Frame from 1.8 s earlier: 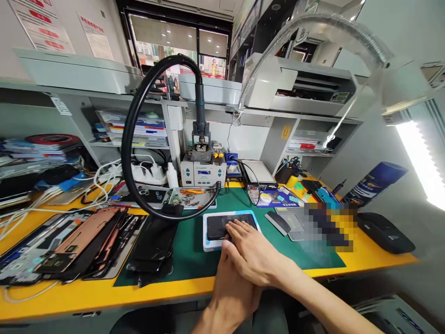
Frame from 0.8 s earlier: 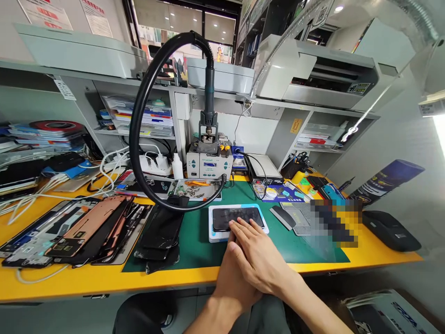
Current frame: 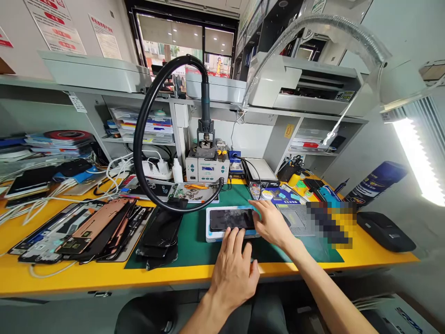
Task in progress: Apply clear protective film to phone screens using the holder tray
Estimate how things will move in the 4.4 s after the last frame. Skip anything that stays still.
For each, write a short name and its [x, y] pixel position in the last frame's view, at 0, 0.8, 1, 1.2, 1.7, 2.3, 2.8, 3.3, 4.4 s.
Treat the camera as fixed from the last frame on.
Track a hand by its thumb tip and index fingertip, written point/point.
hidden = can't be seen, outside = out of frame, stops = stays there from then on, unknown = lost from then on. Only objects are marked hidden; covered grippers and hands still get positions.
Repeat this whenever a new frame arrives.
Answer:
black smartphone: [233, 220] [233, 220] [233, 220] [233, 220] [233, 220] [233, 220] [233, 220] [236, 220] [193, 242]
clear plastic film sheet: [233, 219] [234, 219] [233, 218] [233, 217] [233, 216] [233, 216] [233, 213] [260, 191] [269, 230]
left hand: [255, 262]/[251, 245] [256, 262]/[251, 247] [256, 262]/[251, 247] [256, 262]/[251, 248] [256, 261]/[251, 249] [256, 262]/[250, 249] [256, 262]/[250, 250] [235, 234]/[236, 221] [175, 265]/[192, 242]
right hand: [255, 213]/[248, 203] [245, 211]/[239, 206] [243, 211]/[240, 210] [242, 211]/[241, 210] [241, 210]/[241, 210] [241, 210]/[240, 210] [242, 209]/[241, 208] [275, 194]/[274, 197] [281, 229]/[278, 226]

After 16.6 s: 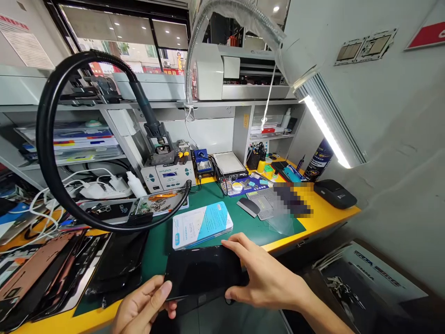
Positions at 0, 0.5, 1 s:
black smartphone: [205, 271] [204, 248] [204, 219]
right hand: [231, 302]/[220, 245] [229, 268]/[220, 230] [220, 236]/[216, 207]

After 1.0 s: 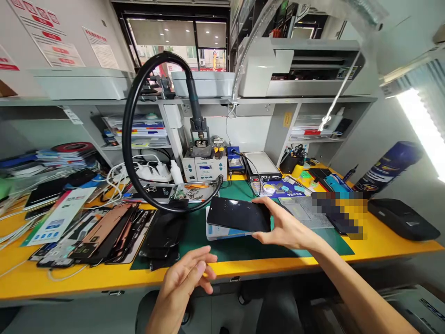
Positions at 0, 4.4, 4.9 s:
black smartphone: [239, 214] [228, 220] [230, 218]
white ERJA film package with colorful stripe: [60, 214] hidden [35, 216]
right hand: [255, 235]/[252, 205] [240, 225]/[234, 208] [243, 223]/[237, 209]

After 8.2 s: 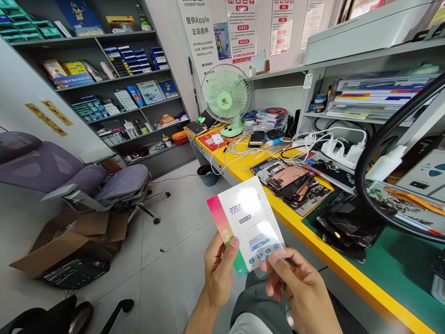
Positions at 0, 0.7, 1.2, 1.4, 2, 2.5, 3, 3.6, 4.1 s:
white ERJA film package with colorful stripe: [246, 225] [246, 227] [245, 229] [247, 230] [252, 227] [254, 225] [264, 236] [270, 245] [273, 244]
left hand: [238, 237]/[241, 223] [238, 242]/[240, 226] [238, 245]/[242, 234] [247, 246]/[246, 258] [247, 233]/[246, 231] [275, 253]/[272, 262] [282, 260]/[275, 282] [252, 240]/[251, 262] [277, 250]/[278, 268]
right hand: [271, 253]/[273, 263] [271, 255]/[272, 263] [274, 256]/[272, 265] [274, 254]/[272, 262] [282, 255]/[276, 265] [291, 265]/[283, 277] [302, 273]/[290, 281] [300, 280]/[290, 284] [301, 283]/[291, 289]

